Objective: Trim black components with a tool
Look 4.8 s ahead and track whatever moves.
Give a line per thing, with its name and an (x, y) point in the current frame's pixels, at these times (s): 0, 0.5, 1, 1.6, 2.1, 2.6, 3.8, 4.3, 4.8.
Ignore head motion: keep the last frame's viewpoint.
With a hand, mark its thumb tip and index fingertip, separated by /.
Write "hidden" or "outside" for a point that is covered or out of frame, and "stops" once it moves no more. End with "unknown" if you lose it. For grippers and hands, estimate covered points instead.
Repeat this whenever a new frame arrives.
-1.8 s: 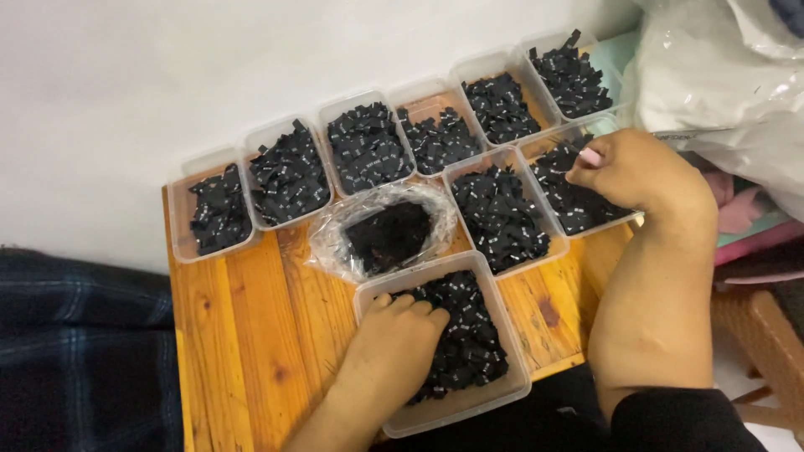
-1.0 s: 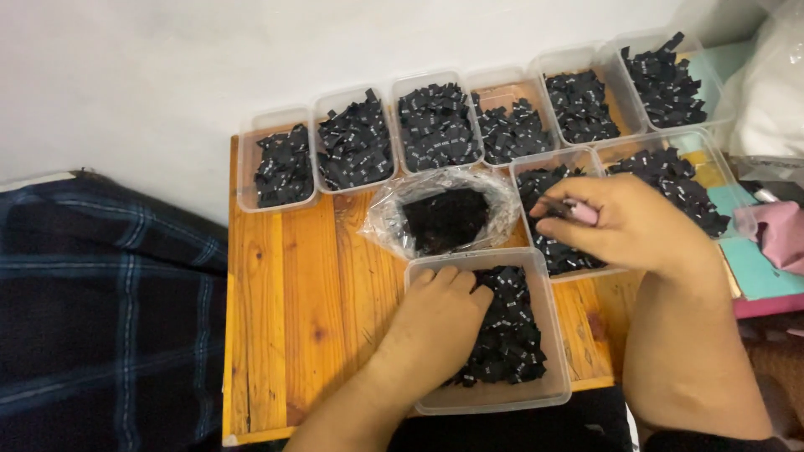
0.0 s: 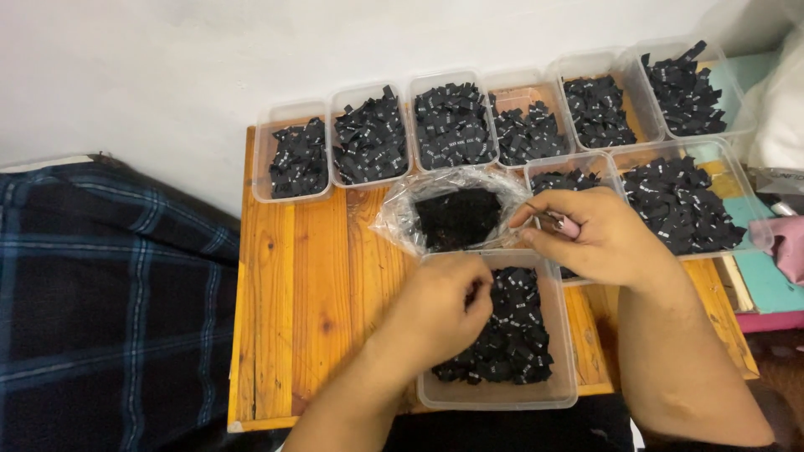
pink-handled thread snips: (558, 223) (529, 246) (532, 237) (530, 230) (506, 221) (480, 233) (481, 228) (550, 179) (529, 196)
small black fabric label: hidden (481, 259) (474, 233) (477, 234) (464, 225) (453, 223) (451, 218) (429, 213) (433, 223)
left hand: (484, 289)/(486, 299) (488, 265)/(485, 255) (467, 242)/(463, 223) (479, 242)/(476, 229) (456, 227)/(458, 212) (448, 225)/(449, 217) (449, 222)/(448, 216) (429, 219)/(427, 206) (433, 223)/(432, 216)
right hand: (527, 233)/(513, 227) (494, 254)/(493, 250) (493, 239)/(482, 227) (486, 236)/(483, 231) (484, 231)/(477, 223) (483, 235)/(481, 251) (488, 224)/(482, 245) (535, 183)/(518, 188) (546, 188)/(493, 204)

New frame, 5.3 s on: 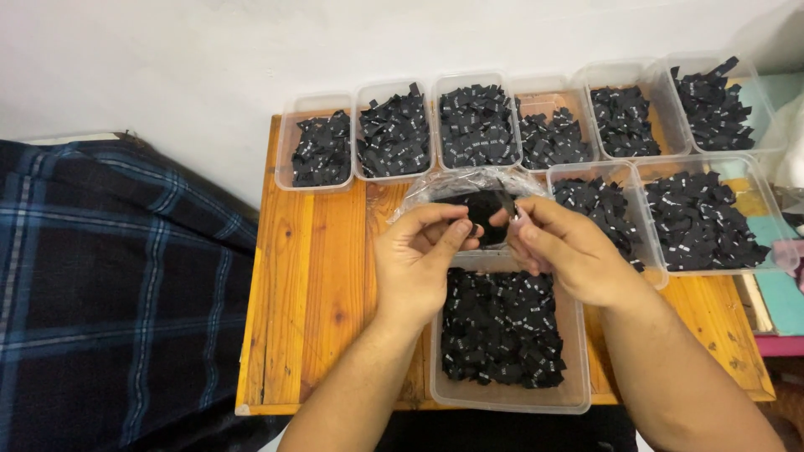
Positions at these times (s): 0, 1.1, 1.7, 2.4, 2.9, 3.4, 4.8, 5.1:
pink-handled thread snips: (515, 218) (502, 228) (498, 233) (497, 232) (496, 232) (496, 232) (495, 232) (503, 226)
right hand: (522, 224)/(499, 227) (508, 235)/(494, 240) (509, 238)/(499, 250) (508, 237)/(502, 251) (506, 235)/(501, 252) (507, 234)/(505, 251) (505, 237)/(502, 254) (515, 223)/(510, 249)

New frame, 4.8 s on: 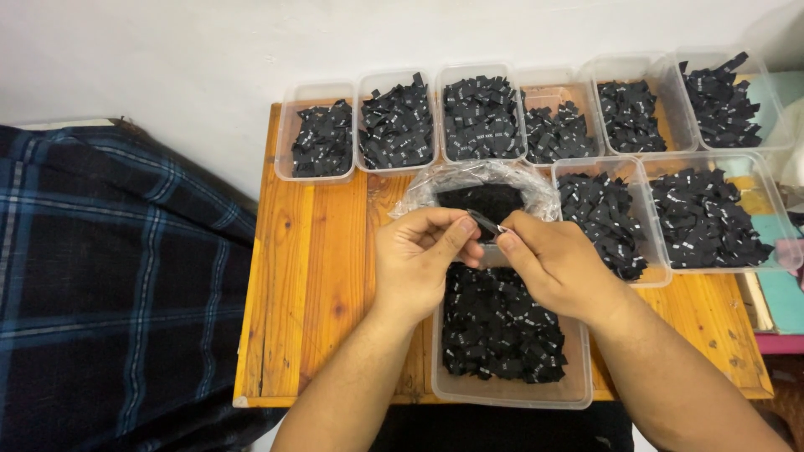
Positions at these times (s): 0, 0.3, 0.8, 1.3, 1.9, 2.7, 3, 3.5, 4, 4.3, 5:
pink-handled thread snips: (498, 230) (506, 224) (499, 231) (499, 231) (501, 229) (502, 230) (506, 225) (503, 231) (503, 230) (503, 231) (534, 222)
right hand: (509, 234)/(504, 252) (519, 221)/(513, 247) (510, 236)/(504, 251) (511, 233)/(504, 251) (512, 235)/(504, 248) (512, 232)/(506, 249) (519, 230)/(509, 245) (514, 235)/(504, 246) (515, 233)/(505, 247) (514, 236)/(505, 248) (511, 238)/(512, 224)

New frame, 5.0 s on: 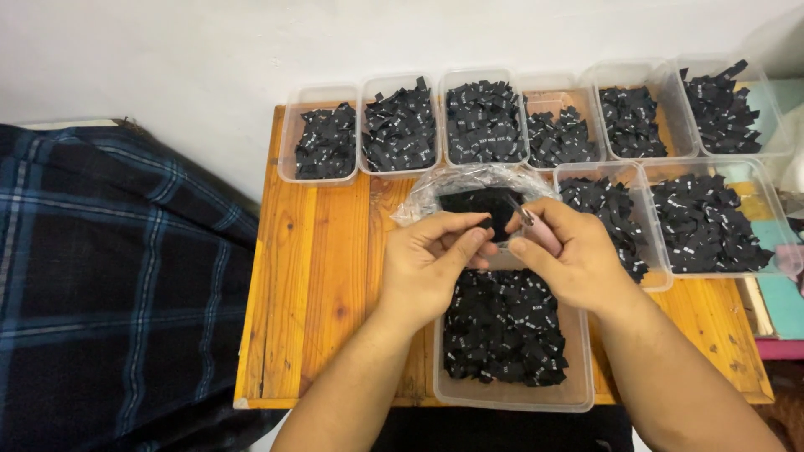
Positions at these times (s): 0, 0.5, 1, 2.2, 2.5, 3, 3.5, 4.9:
pink-handled thread snips: (534, 225) (552, 215) (746, 184) (554, 229) (575, 226) (544, 207) (522, 234) (512, 217)
small black fabric label: hidden hidden hidden hidden (504, 263) (497, 227) (492, 230) (464, 209)
left hand: (483, 231)/(488, 216) (499, 241)/(489, 201) (499, 257)/(497, 239) (499, 293)/(491, 297) (494, 271)/(488, 272) (481, 232)/(476, 230) (481, 226)/(489, 222) (454, 213)/(459, 211)
right hand: (511, 241)/(512, 227) (525, 226)/(526, 221) (704, 195)/(707, 201) (567, 233)/(584, 255) (587, 233)/(603, 252) (520, 232)/(517, 217) (507, 237)/(496, 235) (527, 213)/(496, 227)

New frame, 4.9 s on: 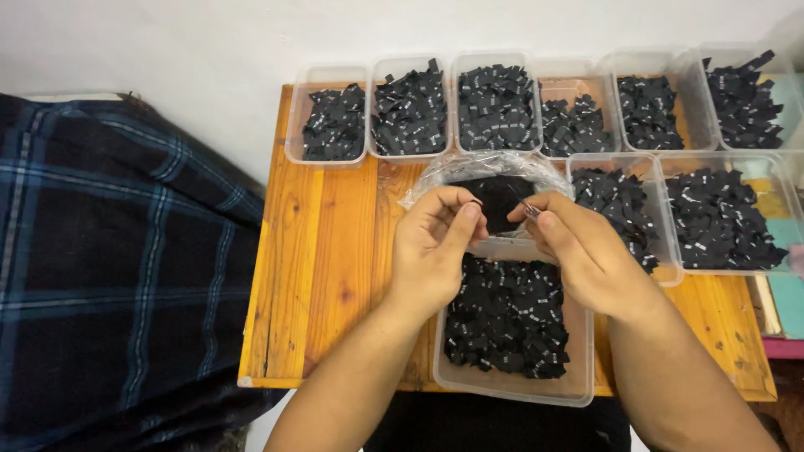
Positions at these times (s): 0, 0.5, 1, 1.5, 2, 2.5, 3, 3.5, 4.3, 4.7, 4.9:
pink-handled thread snips: (531, 212) (519, 229) stops
right hand: (548, 210)/(513, 222) (522, 231)/(509, 230) stops

